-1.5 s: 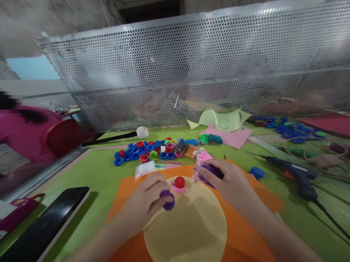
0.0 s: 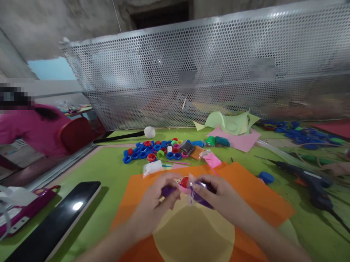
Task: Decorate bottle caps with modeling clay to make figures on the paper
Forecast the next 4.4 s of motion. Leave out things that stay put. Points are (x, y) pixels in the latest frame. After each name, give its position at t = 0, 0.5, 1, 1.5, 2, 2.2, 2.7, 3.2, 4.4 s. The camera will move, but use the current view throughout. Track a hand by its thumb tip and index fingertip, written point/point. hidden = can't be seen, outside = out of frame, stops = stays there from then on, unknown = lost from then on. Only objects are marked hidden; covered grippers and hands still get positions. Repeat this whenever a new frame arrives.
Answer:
purple clay lump: (167, 191) (166, 198) (164, 200) (162, 202) (166, 192) (167, 193) (167, 195) (169, 195) (169, 209)
plastic packet of purple clay: (201, 194) (197, 195) (195, 202) (200, 194) (197, 192) (195, 193) (194, 194) (195, 201) (195, 198)
left hand: (177, 189)/(182, 184) (182, 199)/(185, 197) (188, 207)/(181, 209) (175, 190)/(180, 196) (176, 177)/(167, 198) (182, 184)/(181, 195) (183, 192)/(179, 204) (178, 194)/(181, 194) (188, 209)/(177, 213)
right hand: (191, 185)/(191, 190) (187, 193)/(188, 197) (187, 198)/(186, 204) (191, 187)/(191, 192) (194, 181)/(192, 190) (192, 185)/(188, 190) (189, 192)/(187, 192) (190, 189)/(187, 197) (190, 188)/(189, 197)

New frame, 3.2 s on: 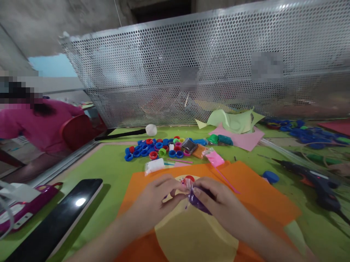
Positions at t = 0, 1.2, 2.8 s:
purple clay lump: (172, 194) (172, 207) (175, 216)
plastic packet of purple clay: (199, 199) (198, 197) (227, 187)
left hand: (181, 192)/(184, 192) (191, 208)/(180, 211) (177, 208)/(186, 214)
right hand: (193, 188)/(190, 196) (193, 186)/(193, 195) (214, 168)/(218, 170)

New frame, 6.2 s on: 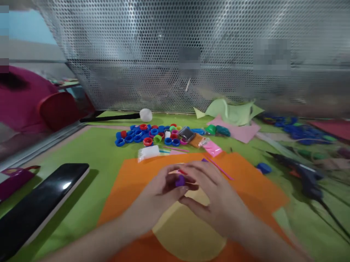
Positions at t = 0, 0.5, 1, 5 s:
purple clay lump: (180, 182) (180, 190) (185, 177) (183, 190)
left hand: (189, 184)/(190, 173) (187, 184)/(185, 189) (187, 179)/(187, 181) (194, 202)/(193, 205)
right hand: (182, 193)/(179, 169) (179, 192)/(171, 179) (192, 173)/(184, 169) (273, 162)/(268, 166)

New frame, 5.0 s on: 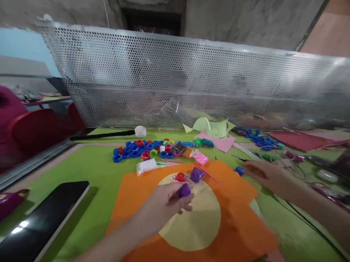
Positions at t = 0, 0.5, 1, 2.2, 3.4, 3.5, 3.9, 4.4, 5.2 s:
purple clay lump: (184, 191) (180, 190) (180, 180) (189, 199) (192, 212) (192, 210) (193, 202) (195, 194) (196, 188)
left hand: (193, 198)/(192, 201) (184, 184)/(185, 200) (181, 172)/(185, 189) (204, 214)/(201, 198) (201, 223)/(205, 232) (205, 214)/(208, 232) (206, 234)/(205, 210) (197, 195)/(205, 216) (202, 201)/(202, 190)
right hand: (242, 163)/(241, 167) (176, 196)/(170, 184) (195, 175)/(191, 161) (188, 195)/(190, 191) (187, 217)/(201, 221) (193, 206)/(204, 215) (186, 212)/(204, 202) (197, 187)/(204, 194) (199, 180)/(208, 186)

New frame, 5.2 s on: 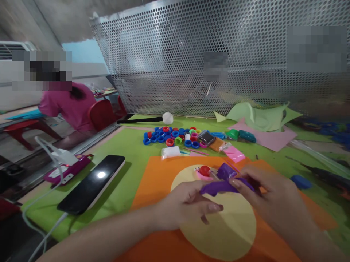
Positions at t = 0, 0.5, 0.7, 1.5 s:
purple clay lump: (221, 188) (216, 205) (220, 192) (220, 185)
left hand: (227, 209)/(229, 192) (234, 223)/(234, 234) (229, 209)/(234, 205) (227, 211)/(229, 190)
right hand: (227, 180)/(239, 190) (211, 196)/(198, 190) (228, 180)/(220, 162) (224, 182)/(216, 166)

